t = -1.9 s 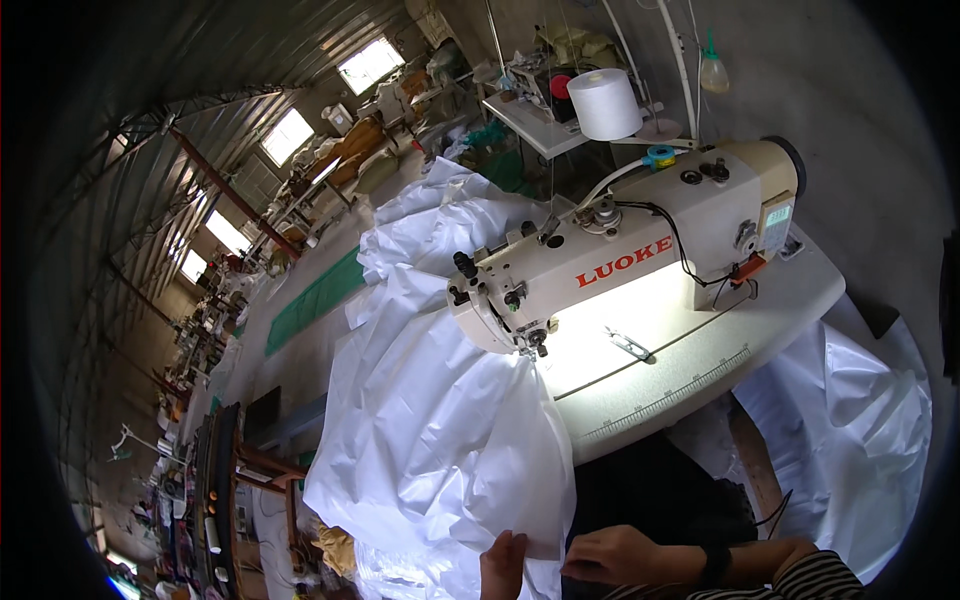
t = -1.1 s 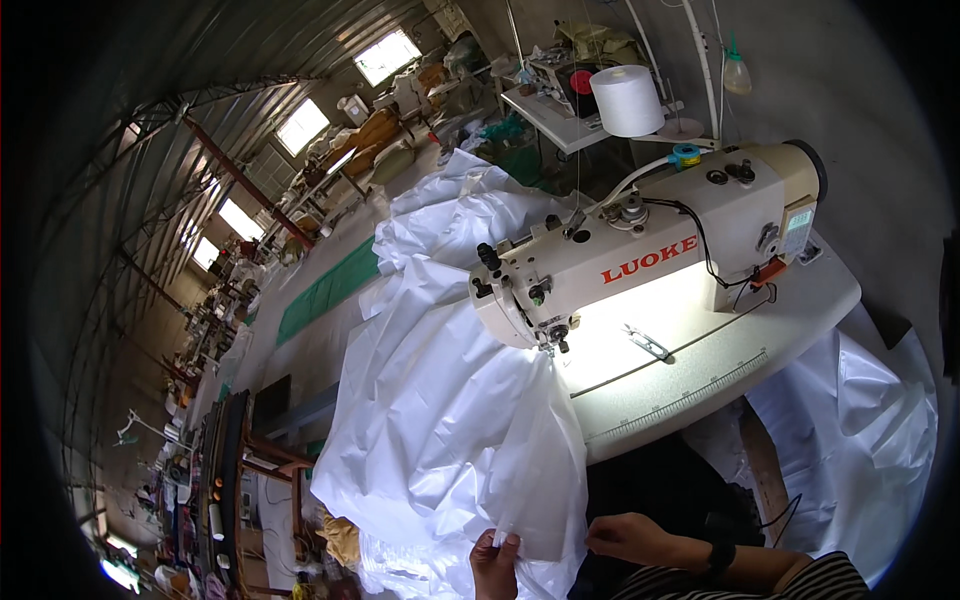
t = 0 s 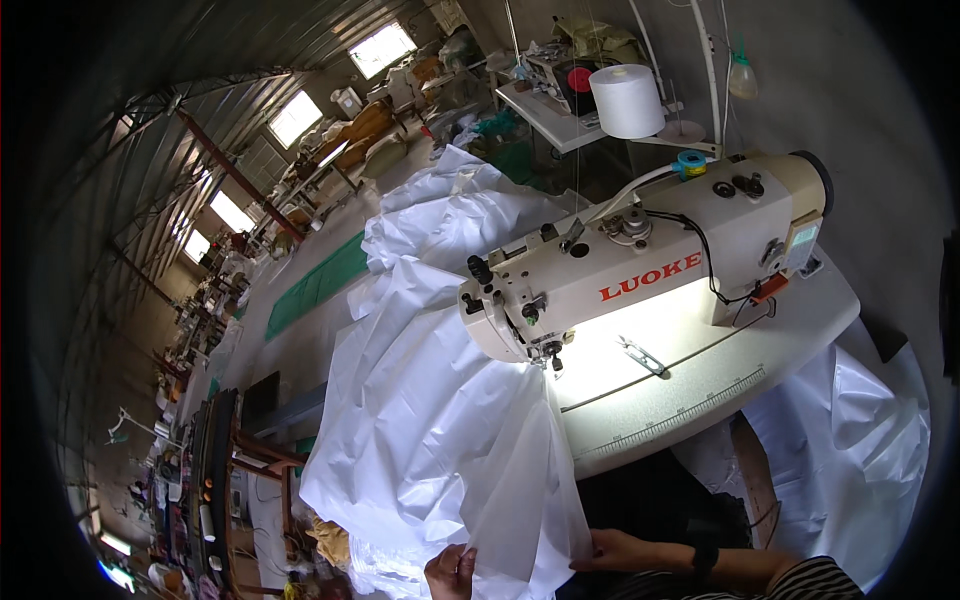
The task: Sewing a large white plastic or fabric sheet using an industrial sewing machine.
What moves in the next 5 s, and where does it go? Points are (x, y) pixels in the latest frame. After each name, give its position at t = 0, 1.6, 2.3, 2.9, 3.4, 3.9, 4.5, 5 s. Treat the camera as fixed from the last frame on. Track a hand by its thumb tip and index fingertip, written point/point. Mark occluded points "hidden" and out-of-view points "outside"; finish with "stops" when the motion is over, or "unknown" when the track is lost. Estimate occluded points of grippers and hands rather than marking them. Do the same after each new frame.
large white plastic sheet: (442, 412) (440, 399) (451, 389) (440, 380) (443, 385) (446, 395) (389, 465) (389, 465)
left hand: (475, 549)/(473, 550) (514, 562)/(501, 562) (485, 542)/(465, 540) (421, 468)/(415, 470) (422, 432)/(417, 430) (429, 470)/(419, 460) (445, 448)/(446, 440) (471, 439)/(477, 431)
right hand: (571, 566)/(567, 549) (606, 513)/(597, 482) (599, 490)/(590, 451) (570, 427)/(561, 393) (575, 417)/(558, 384) (559, 425)/(560, 401) outside/(524, 586) (536, 594)/(540, 582)

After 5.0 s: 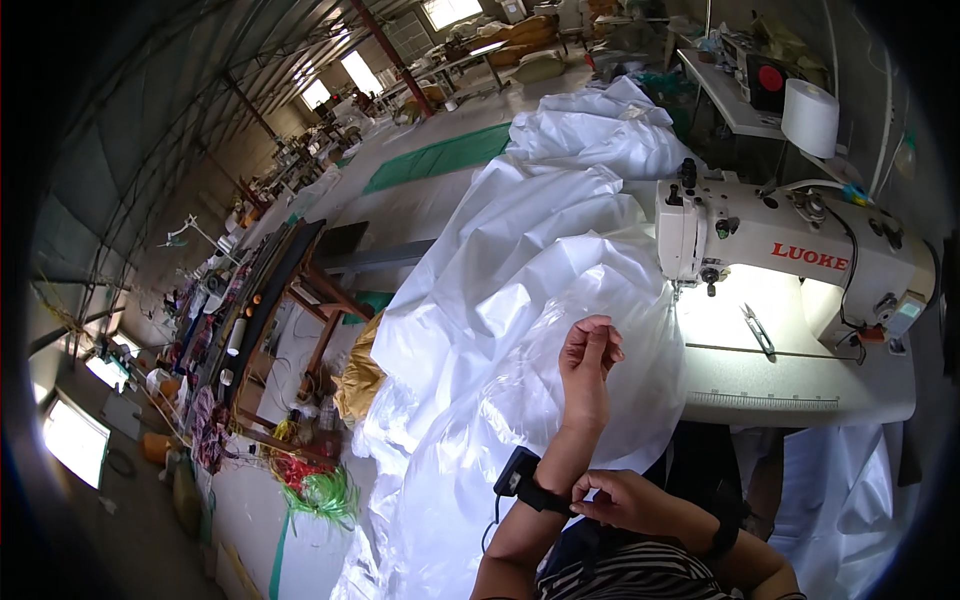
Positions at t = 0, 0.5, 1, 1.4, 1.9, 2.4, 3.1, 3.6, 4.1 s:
left hand: (597, 329)/(607, 324) (605, 323)/(613, 315) (635, 322)/(642, 316) (645, 326)/(655, 321) (660, 349)/(671, 341) (659, 354)/(670, 347) (695, 417)/(702, 405) (663, 407)/(672, 395) (746, 547)/(758, 533)
right hand: (578, 515)/(584, 505) (573, 465)/(572, 474) (570, 480)/(570, 484) (574, 512)/(576, 497) (577, 523)/(573, 503) (580, 519)/(579, 496) (586, 536)/(586, 526) (704, 430)/(694, 421) (807, 388)/(800, 379)

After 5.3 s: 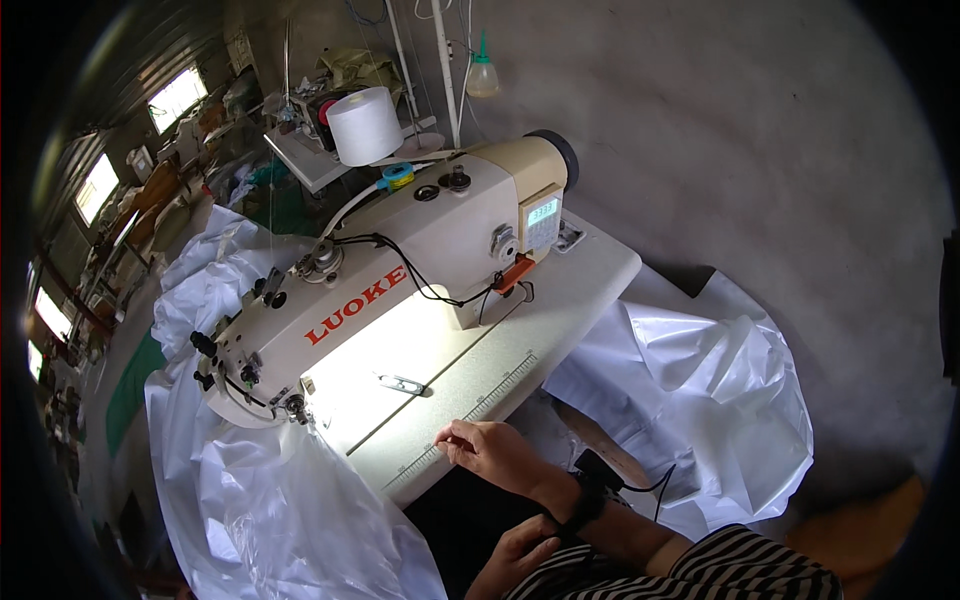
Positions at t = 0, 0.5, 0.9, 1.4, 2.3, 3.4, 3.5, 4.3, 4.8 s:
left hand: (557, 538)/(551, 538) (562, 521)/(559, 514) (561, 502)/(558, 500) (562, 515)/(562, 506) (552, 521)/(545, 519) (551, 515)/(549, 512) (551, 515)/(550, 512) (561, 513)/(559, 504) (444, 479)/(440, 482)
right hand: (445, 443)/(446, 436) (445, 443)/(435, 441) (459, 409)/(450, 413) (452, 420)/(444, 421) (457, 403)/(445, 410) (456, 403)/(445, 408) (456, 403)/(446, 407) (454, 408)/(443, 412) (479, 510)/(482, 502)

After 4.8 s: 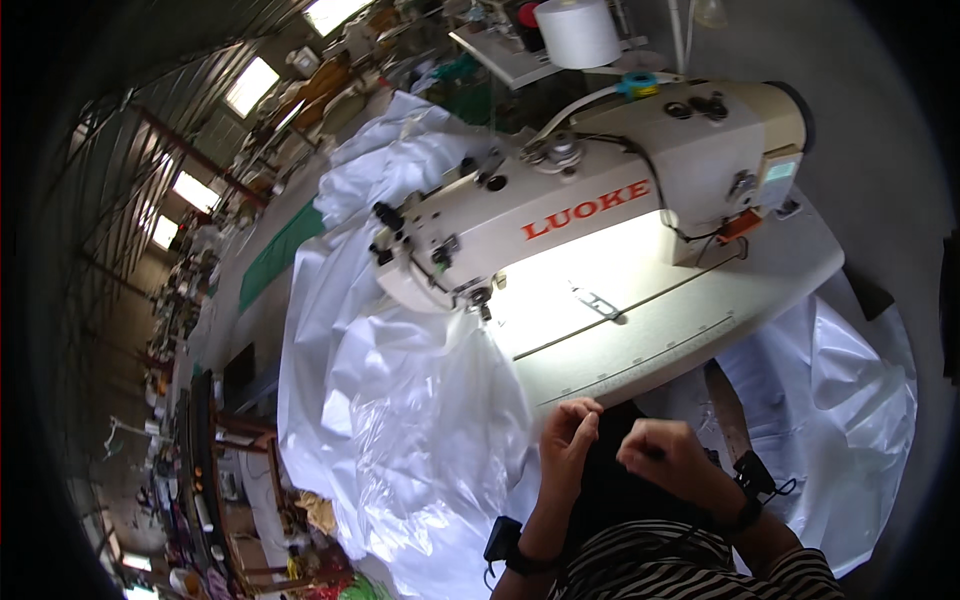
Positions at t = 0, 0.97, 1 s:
left hand: (596, 416)/(591, 418) (605, 374)/(593, 375) (609, 374)/(598, 375)
right hand: (619, 461)/(624, 453) (563, 541)/(554, 529) (561, 541)/(549, 529)

